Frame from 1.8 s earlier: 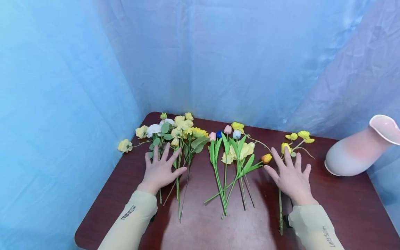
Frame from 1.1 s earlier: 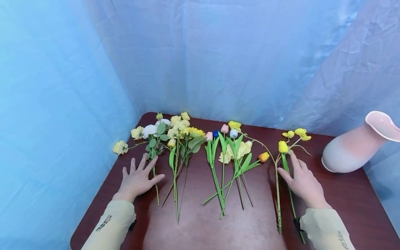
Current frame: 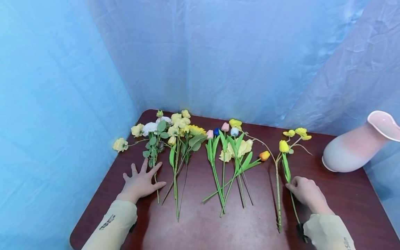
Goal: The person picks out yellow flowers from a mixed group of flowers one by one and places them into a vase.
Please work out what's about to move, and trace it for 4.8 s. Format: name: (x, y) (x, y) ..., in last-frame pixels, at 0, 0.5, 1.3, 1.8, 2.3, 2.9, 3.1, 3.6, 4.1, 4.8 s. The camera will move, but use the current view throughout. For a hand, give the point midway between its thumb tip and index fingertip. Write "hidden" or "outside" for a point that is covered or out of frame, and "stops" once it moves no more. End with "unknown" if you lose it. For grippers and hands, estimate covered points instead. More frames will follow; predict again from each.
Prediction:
bright yellow tulip: (287, 168) (287, 161) (306, 161) (307, 142) (283, 120) (323, 105) (335, 103) (384, 97) (392, 119) (386, 120)
right hand: (290, 187) (293, 179) (327, 177) (330, 157) (313, 127) (339, 114) (349, 111) (386, 110) (388, 127) (332, 135)

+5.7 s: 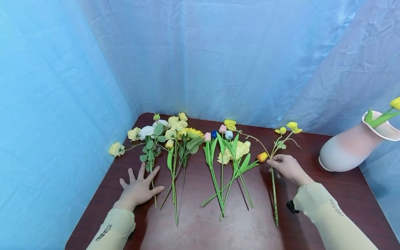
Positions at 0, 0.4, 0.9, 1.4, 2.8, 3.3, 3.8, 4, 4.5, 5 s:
branched yellow poppy stem: (271, 158) (273, 156) (280, 147) (290, 136) (275, 168) (274, 152) (291, 120) (307, 115) (343, 104) (371, 97)
right hand: (269, 163) (271, 161) (277, 154) (288, 142) (279, 175) (279, 157) (310, 127) (318, 124) (345, 109) (371, 100)

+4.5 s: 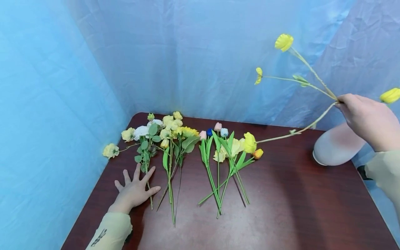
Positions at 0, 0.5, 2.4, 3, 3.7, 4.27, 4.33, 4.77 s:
branched yellow poppy stem: (336, 99) (363, 92) (355, 108) stops
pale blue-white tulip: (230, 154) (230, 154) (230, 154) (230, 154) (230, 154) (232, 150) (232, 148) (236, 143)
right hand: (338, 104) (363, 95) (363, 129) (270, 152) (233, 163) (238, 159) (239, 158) (246, 153)

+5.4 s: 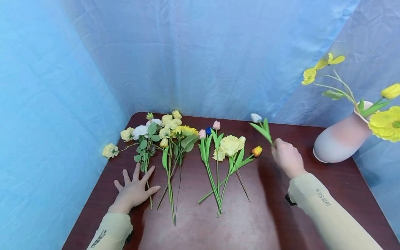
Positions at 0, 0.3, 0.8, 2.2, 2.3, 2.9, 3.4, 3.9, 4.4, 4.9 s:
pale blue-white tulip: (269, 138) (294, 148) (302, 156) (300, 160) stops
white rose stem with leaves: (145, 144) (145, 144) (145, 144) (146, 144) (146, 144) (146, 136) (157, 125) (196, 130) (237, 140) (267, 150)
right hand: (274, 148) (297, 157) (305, 170) (280, 169) (278, 170) (276, 172) (276, 172) (276, 173) (279, 175) (284, 177)

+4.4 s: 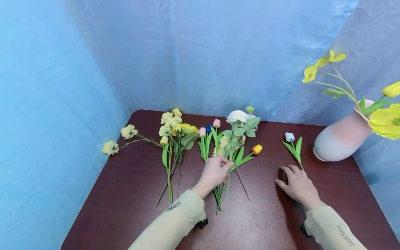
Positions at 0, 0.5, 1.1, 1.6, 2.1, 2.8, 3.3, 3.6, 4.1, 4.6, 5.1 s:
white rose stem with leaves: (236, 138) (266, 148) (270, 152) stops
pale yellow multi-bloom flower spray: (170, 137) (170, 137) (170, 137) (170, 137) (170, 137) (171, 137) (169, 131) (173, 125) (191, 117) (209, 120) (214, 123)
left hand: (234, 165) (260, 167) (228, 171) (182, 161) (171, 167) (173, 168) (173, 158) (177, 155) (194, 155) (210, 159) (217, 163)
right hand: (279, 174) (284, 176) (287, 173) (279, 170) (278, 170) (278, 171) (279, 171) (280, 167) (257, 155) (227, 145) (228, 146)

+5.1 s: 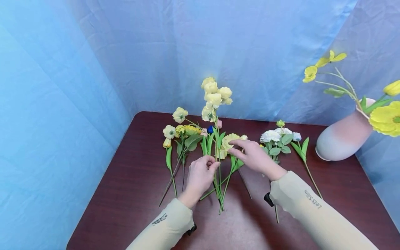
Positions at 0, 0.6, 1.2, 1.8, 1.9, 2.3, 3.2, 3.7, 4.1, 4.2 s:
pale yellow multi-bloom flower spray: (216, 124) (233, 139) (233, 139) (233, 139) (233, 139) (233, 137) (243, 118) (263, 94) (286, 76) hidden
left hand: (219, 163) (238, 177) (194, 164) (167, 165) (164, 165) (161, 167) (162, 168) unknown
right hand: (230, 146) (243, 149) (242, 156) (237, 161) (238, 161) (239, 159) (255, 141) (280, 117) (308, 98) unknown

